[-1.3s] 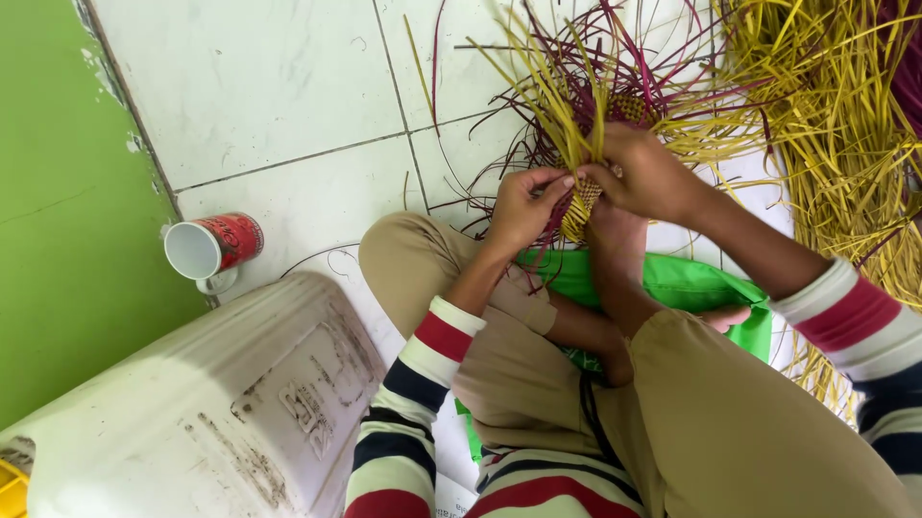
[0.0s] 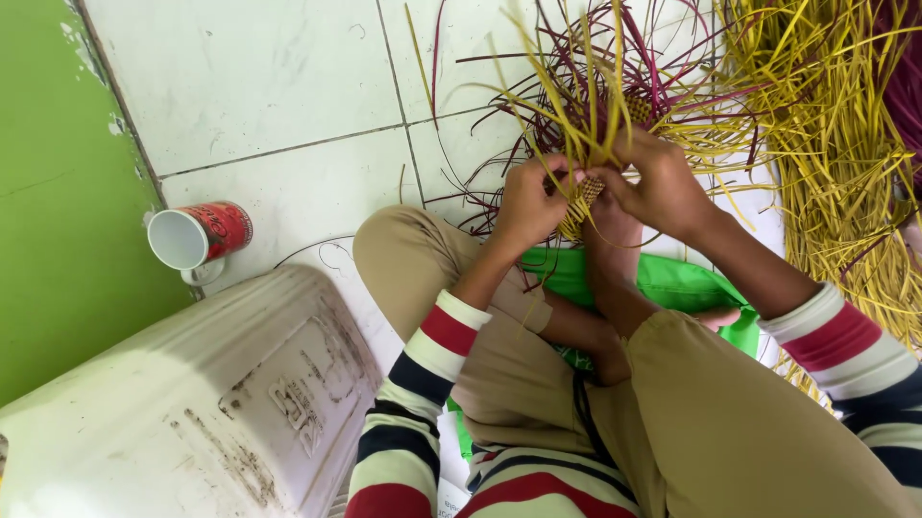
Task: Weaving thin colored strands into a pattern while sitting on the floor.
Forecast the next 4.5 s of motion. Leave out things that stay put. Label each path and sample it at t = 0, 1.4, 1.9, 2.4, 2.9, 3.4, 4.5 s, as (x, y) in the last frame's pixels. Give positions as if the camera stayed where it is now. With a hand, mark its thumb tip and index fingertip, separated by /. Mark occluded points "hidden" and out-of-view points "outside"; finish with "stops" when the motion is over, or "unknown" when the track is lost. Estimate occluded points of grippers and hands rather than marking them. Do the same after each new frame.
yellow and maroon woven piece with loose strands: (596, 144) (581, 148) (577, 146) (580, 139) (592, 138) (599, 128) (607, 140)
left hand: (580, 175)/(581, 173) (586, 192)/(583, 190) (581, 186)/(580, 186) (595, 182)/(582, 179) (591, 173)/(590, 169) (602, 163)/(586, 174) (604, 162)/(604, 162)
right hand: (586, 173)/(598, 163) (590, 180)/(601, 177) (584, 179)/(598, 173) (590, 160)/(599, 160) (603, 184)/(609, 195) (607, 149)/(623, 145) (612, 152)/(629, 152)

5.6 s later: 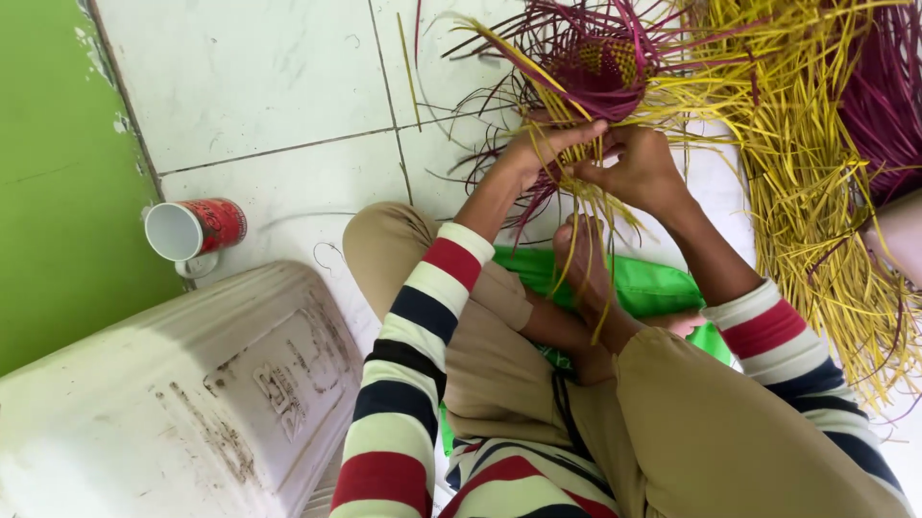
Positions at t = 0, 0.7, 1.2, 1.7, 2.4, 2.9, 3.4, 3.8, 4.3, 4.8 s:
yellow and maroon woven piece with loose strands: (594, 101) (566, 146) (567, 149) (579, 137) (567, 158) (568, 141) (559, 143) (553, 140) (559, 142) (564, 137)
left hand: (607, 119)/(600, 112) (552, 142)/(563, 168) (544, 170)/(553, 174) (572, 178)/(569, 169) (538, 198)/(536, 191) (555, 175)/(552, 170) (533, 171)/(537, 173) (545, 167)/(548, 162) (564, 167)/(564, 156) (572, 168)/(565, 146)
right hand: (575, 169)/(600, 158) (654, 230)/(639, 216) (567, 199)/(585, 192) (585, 180)/(591, 177) (569, 224)/(577, 222) (586, 218)/(603, 221) (583, 213)/(579, 209) (704, 292)/(708, 234) (572, 172)/(570, 165) (579, 168)/(576, 161)

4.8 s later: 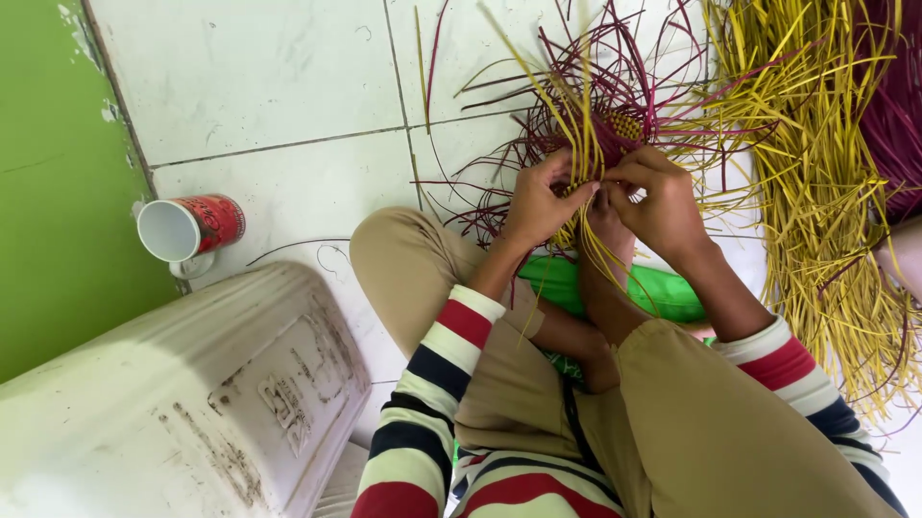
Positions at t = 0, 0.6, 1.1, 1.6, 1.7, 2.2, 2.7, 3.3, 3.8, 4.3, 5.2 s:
yellow and maroon woven piece with loose strands: (594, 151) (596, 156) (580, 173) (573, 180) (573, 179) (584, 174) (592, 174) (608, 174) (607, 157) (590, 177) (586, 167)
left hand: (601, 183)/(594, 160) (594, 173)/(582, 194) (573, 194)/(585, 183) (592, 205)/(597, 198) (591, 205)/(595, 193) (586, 191)/(569, 204) (578, 210)/(583, 198) (601, 165)/(603, 160) (611, 179)/(615, 183) (563, 205)/(553, 200) (562, 179)/(562, 174)
right hand: (608, 183)/(605, 177) (548, 288)/(526, 276) (649, 176)/(596, 155) (601, 166)/(582, 165) (592, 167)/(575, 152) (601, 239)/(613, 253) (576, 229)/(588, 233) (576, 229)/(587, 233) (584, 233)/(596, 231) (573, 229)/(582, 232) (574, 175)/(568, 169)

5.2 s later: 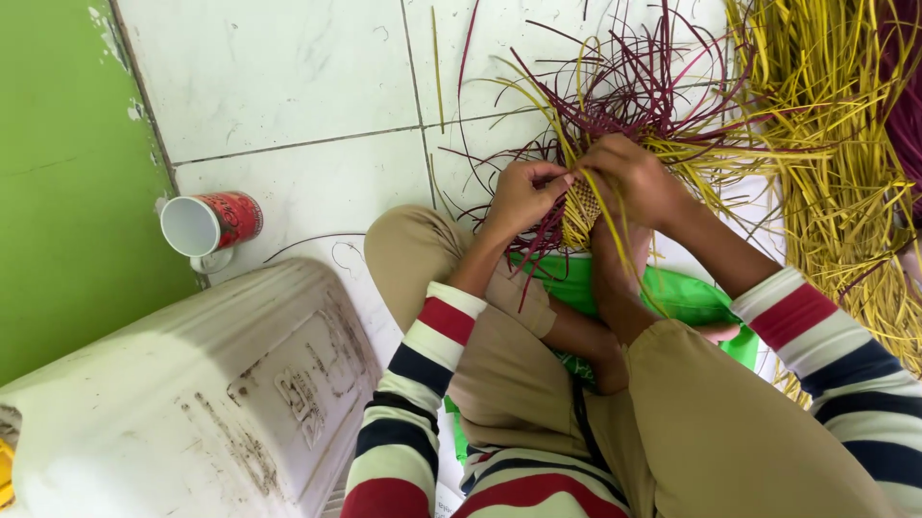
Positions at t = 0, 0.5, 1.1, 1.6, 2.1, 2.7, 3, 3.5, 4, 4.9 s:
left hand: (572, 178)/(572, 173) (573, 174)/(576, 171) (579, 178)/(580, 173) (583, 175)/(577, 188) (589, 183)/(588, 184) (583, 182)/(581, 189) (593, 184)/(587, 187) (591, 180)/(590, 176) (586, 182)/(582, 182) (598, 179)/(592, 178)
right hand: (584, 173)/(578, 167) (594, 206)/(580, 193) (592, 194)/(591, 185) (615, 117)/(609, 110) (610, 172)/(611, 158) (584, 182)/(587, 171) (602, 182)/(592, 176) (593, 163)/(601, 160) (599, 186)/(599, 184) (608, 197)/(612, 194)

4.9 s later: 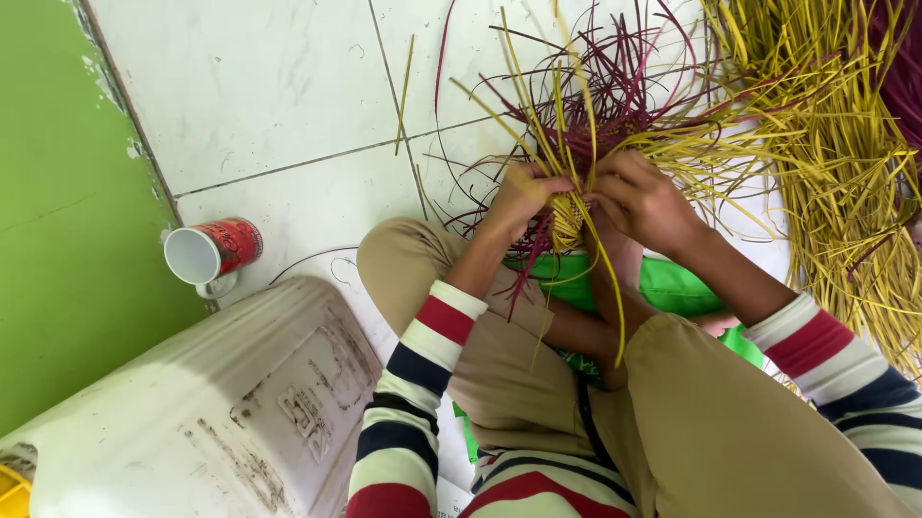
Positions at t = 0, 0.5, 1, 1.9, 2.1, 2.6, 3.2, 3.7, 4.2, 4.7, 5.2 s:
yellow and maroon woven piece with loose strands: (582, 164) (586, 166) (588, 166) (590, 164) (590, 161) (569, 180) (572, 190) (585, 183) (578, 183) (577, 175) (583, 174)
left hand: (579, 178)/(574, 176) (580, 176)/(577, 171) (592, 172)/(586, 173) (597, 178)/(591, 185) (581, 174)/(581, 185) (560, 208)/(566, 194) (558, 208)/(555, 208) (603, 216)/(610, 204) (583, 216)/(583, 207) (585, 200)/(579, 187) (605, 206)/(602, 195)
right hand: (588, 195)/(592, 192) (596, 156)/(603, 156) (589, 207)/(582, 210) (590, 243)/(562, 246) (665, 193)/(653, 206) (632, 179)/(590, 132) (588, 164)/(594, 150) (618, 143)/(605, 128) (729, 190)/(737, 148) (586, 190)/(578, 181) (611, 202)/(607, 195)

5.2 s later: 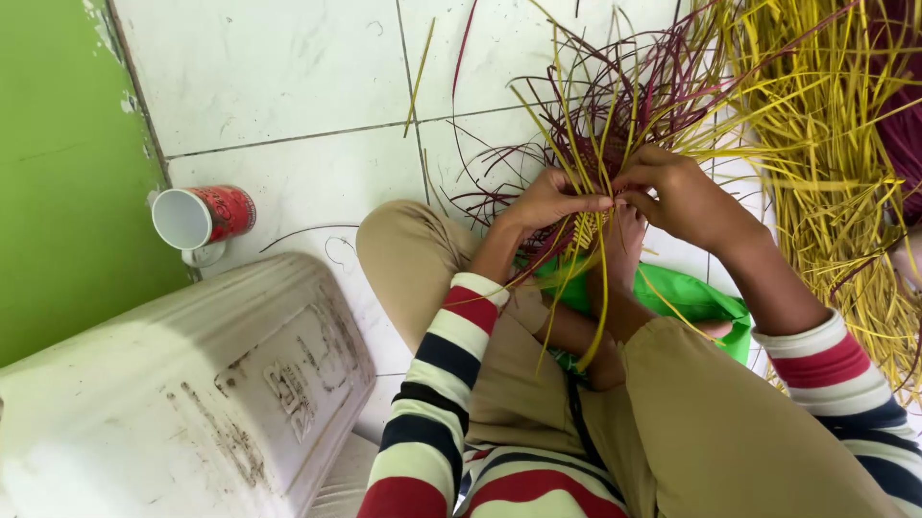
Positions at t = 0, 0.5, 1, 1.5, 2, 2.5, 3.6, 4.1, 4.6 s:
yellow and maroon woven piece with loose strands: (596, 170) (600, 165) (609, 160) (613, 149) (601, 164) (599, 162) (597, 159) (597, 156) (603, 161)
left hand: (615, 203)/(613, 193) (609, 189)/(609, 186) (596, 196)/(603, 190) (590, 192)/(594, 197) (567, 203)/(570, 199) (584, 205)/(588, 198) (590, 189)/(591, 184) (601, 194)/(588, 193) (593, 189)/(593, 193)
right hand: (622, 199)/(618, 192) (617, 198)/(615, 189) (564, 222)/(574, 215) (571, 203)/(560, 193) (594, 217)/(593, 190) (582, 189)/(599, 186) (588, 177)/(607, 171) (594, 165)/(611, 174) (603, 196)/(620, 192)

